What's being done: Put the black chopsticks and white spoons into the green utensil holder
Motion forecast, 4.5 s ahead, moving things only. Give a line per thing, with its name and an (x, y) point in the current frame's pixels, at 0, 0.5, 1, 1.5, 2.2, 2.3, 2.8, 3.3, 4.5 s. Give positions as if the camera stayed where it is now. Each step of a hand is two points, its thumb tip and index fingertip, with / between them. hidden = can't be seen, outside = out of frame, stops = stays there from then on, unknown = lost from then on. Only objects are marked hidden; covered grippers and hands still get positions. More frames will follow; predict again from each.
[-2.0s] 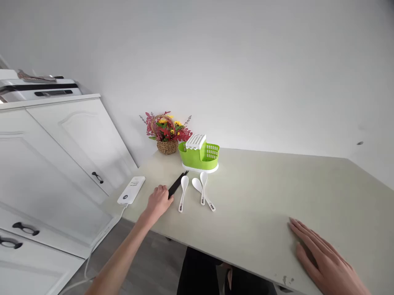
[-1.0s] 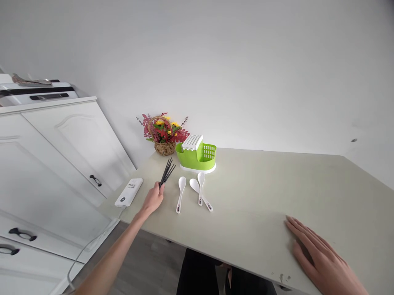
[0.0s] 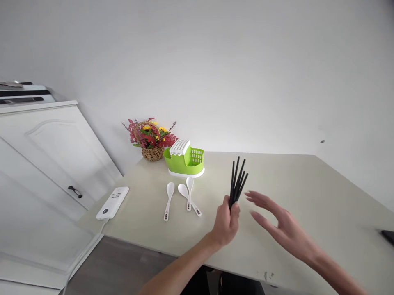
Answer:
black chopsticks: (235, 193) (237, 204) (235, 215) stops
white spoon: (190, 192) (190, 192) (190, 192) (190, 192) (190, 192) (190, 192) (190, 192) (192, 189) (207, 190)
white spoon: (169, 199) (169, 199) (169, 199) (169, 199) (169, 199) (169, 199) (175, 194) (184, 190) (197, 192)
white spoon: (188, 198) (188, 198) (188, 198) (188, 198) (188, 198) (188, 198) (188, 198) (191, 192) (196, 192)
left hand: (237, 203)/(238, 209) (239, 216)/(243, 204) (239, 228)/(236, 217) (237, 229)/(228, 206) (206, 230)/(210, 218) (189, 222)/(190, 212) (185, 201)/(174, 197) (191, 201)/(186, 194) (191, 213)/(196, 201)
right hand: (254, 213)/(249, 194) (225, 193)/(229, 211) (229, 194)/(231, 206) (228, 198)/(230, 193) (235, 200)/(234, 196) (236, 199)/(235, 197) (240, 198)/(237, 198) (241, 198)/(238, 199) (188, 189)/(188, 195)

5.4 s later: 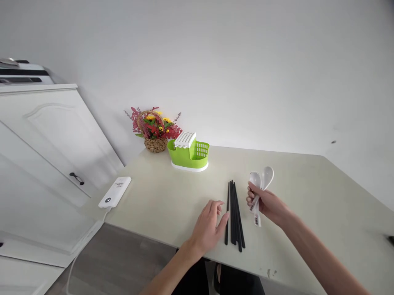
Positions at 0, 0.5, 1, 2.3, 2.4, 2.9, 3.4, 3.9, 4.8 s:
white spoon: (263, 188) (277, 204) (279, 206) (284, 214) (286, 214) (295, 216) (286, 220) (283, 217) (283, 215)
white spoon: (255, 195) (276, 208) (276, 209) (276, 222) stops
white spoon: (256, 194) (277, 206) (278, 208) (286, 217) (286, 217) (286, 217) (284, 220) (279, 222) (278, 221)
left hand: (227, 215)/(226, 207) (220, 213)/(223, 211) (220, 214)/(224, 214) (222, 214)/(226, 214) (222, 214)/(226, 214) (223, 213)/(226, 213) (223, 213)/(226, 213) (223, 213)/(226, 213) (185, 137)/(184, 133)
right hand: (247, 182)/(252, 192) (266, 203)/(273, 209) (274, 206)/(273, 210) (285, 206)/(289, 217) (286, 207)/(289, 216) (291, 203)/(299, 219) (279, 208)/(289, 222) (273, 210)/(282, 224) (311, 222)/(320, 241)

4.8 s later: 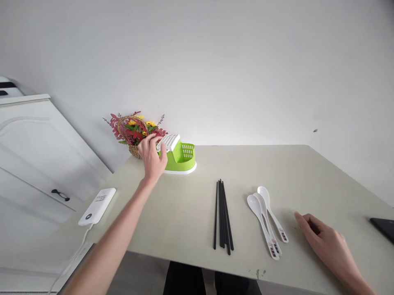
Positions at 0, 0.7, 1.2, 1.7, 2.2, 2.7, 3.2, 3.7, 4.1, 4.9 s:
green utensil holder: (177, 157) (212, 154) (241, 161) (240, 161) stops
black chopsticks: (225, 214) (225, 214) (225, 214) (225, 214) (225, 214) (225, 214) (225, 216) (224, 216) (228, 215) (213, 228)
left hand: (164, 144)/(163, 139) (215, 138)/(217, 136) (251, 152)/(249, 141) (251, 154)/(250, 140) (205, 176)/(207, 170) (196, 219)/(201, 224) (195, 222)/(200, 226) (195, 223)/(200, 227) (196, 221)/(201, 227) (193, 213)/(203, 214)
right hand: (297, 216)/(307, 235) (294, 215)/(306, 233) (295, 214)/(306, 232) (293, 214)/(306, 232) (290, 219)/(299, 235) (229, 221)/(235, 229) (227, 218)/(231, 225) (226, 214)/(230, 219) (230, 214)/(231, 216) (212, 232)/(221, 243)

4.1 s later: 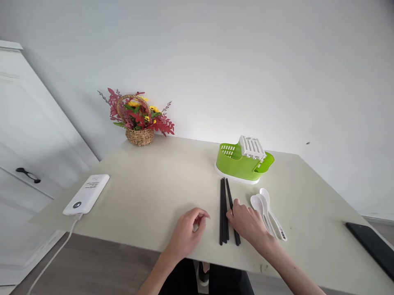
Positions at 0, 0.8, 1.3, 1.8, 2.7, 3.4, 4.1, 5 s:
black chopsticks: (233, 211) (229, 225) (229, 239) (249, 239) (234, 115) (235, 138) (236, 141) (236, 141)
left hand: (207, 217)/(211, 222) (209, 208)/(214, 210) (227, 218)/(228, 224) (252, 224)/(246, 232) (241, 111)/(233, 113) (240, 136)/(235, 137) (228, 145)/(227, 143) (207, 169)/(208, 174)
right hand: (234, 211)/(234, 213) (229, 228)/(235, 240) (231, 249)/(243, 263) (253, 250)/(258, 267) (301, 220)/(290, 229) (293, 221)/(288, 233) (292, 222)/(289, 233) (229, 212)/(233, 219)

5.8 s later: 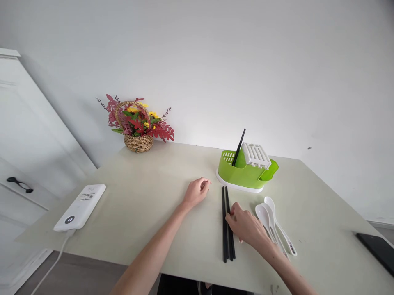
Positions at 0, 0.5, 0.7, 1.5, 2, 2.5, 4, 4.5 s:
black chopsticks: (230, 223) (240, 223) (241, 222) (233, 158) (230, 156) (232, 145) (237, 147) (237, 147)
black chopsticks: (225, 224) (225, 224) (225, 224) (225, 224) (225, 224) (225, 224) hidden (222, 210)
left hand: (210, 182)/(212, 186) (211, 183)/(212, 187) (211, 183)/(212, 187) (215, 184)/(225, 186) (217, 183)/(224, 189) (211, 177)/(217, 182) (207, 173)/(209, 180) (207, 175)/(208, 180)
right hand: (232, 213)/(232, 217) (240, 213)/(238, 212) (239, 208)/(237, 212) (231, 151)/(237, 162) (225, 154)/(231, 162) (248, 112)/(249, 121) unknown

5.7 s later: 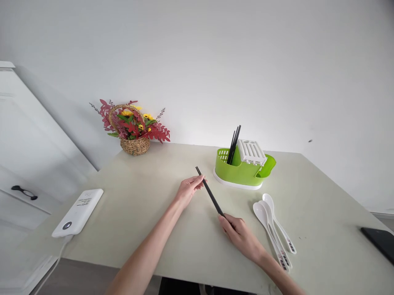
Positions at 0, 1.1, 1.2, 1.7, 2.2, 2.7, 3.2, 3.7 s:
black chopsticks: (211, 194) (226, 137) (226, 141) stops
white spoon: (277, 222) (277, 222) (277, 222) (277, 222) (277, 222) (274, 217) (293, 194) (249, 138)
left hand: (204, 177)/(207, 180) (232, 129)/(224, 132) (232, 135)/(225, 137) (225, 139)/(221, 141) (193, 175)/(194, 181) (194, 181)/(196, 188) (196, 183)/(197, 192) (196, 184)/(197, 194)
right hand: (219, 218)/(230, 232) (224, 226)/(225, 233) (224, 227)/(224, 234) (224, 224)/(226, 233) (277, 219)/(275, 226) (266, 197)/(267, 199) (297, 173)/(296, 177) (266, 129)/(265, 125)

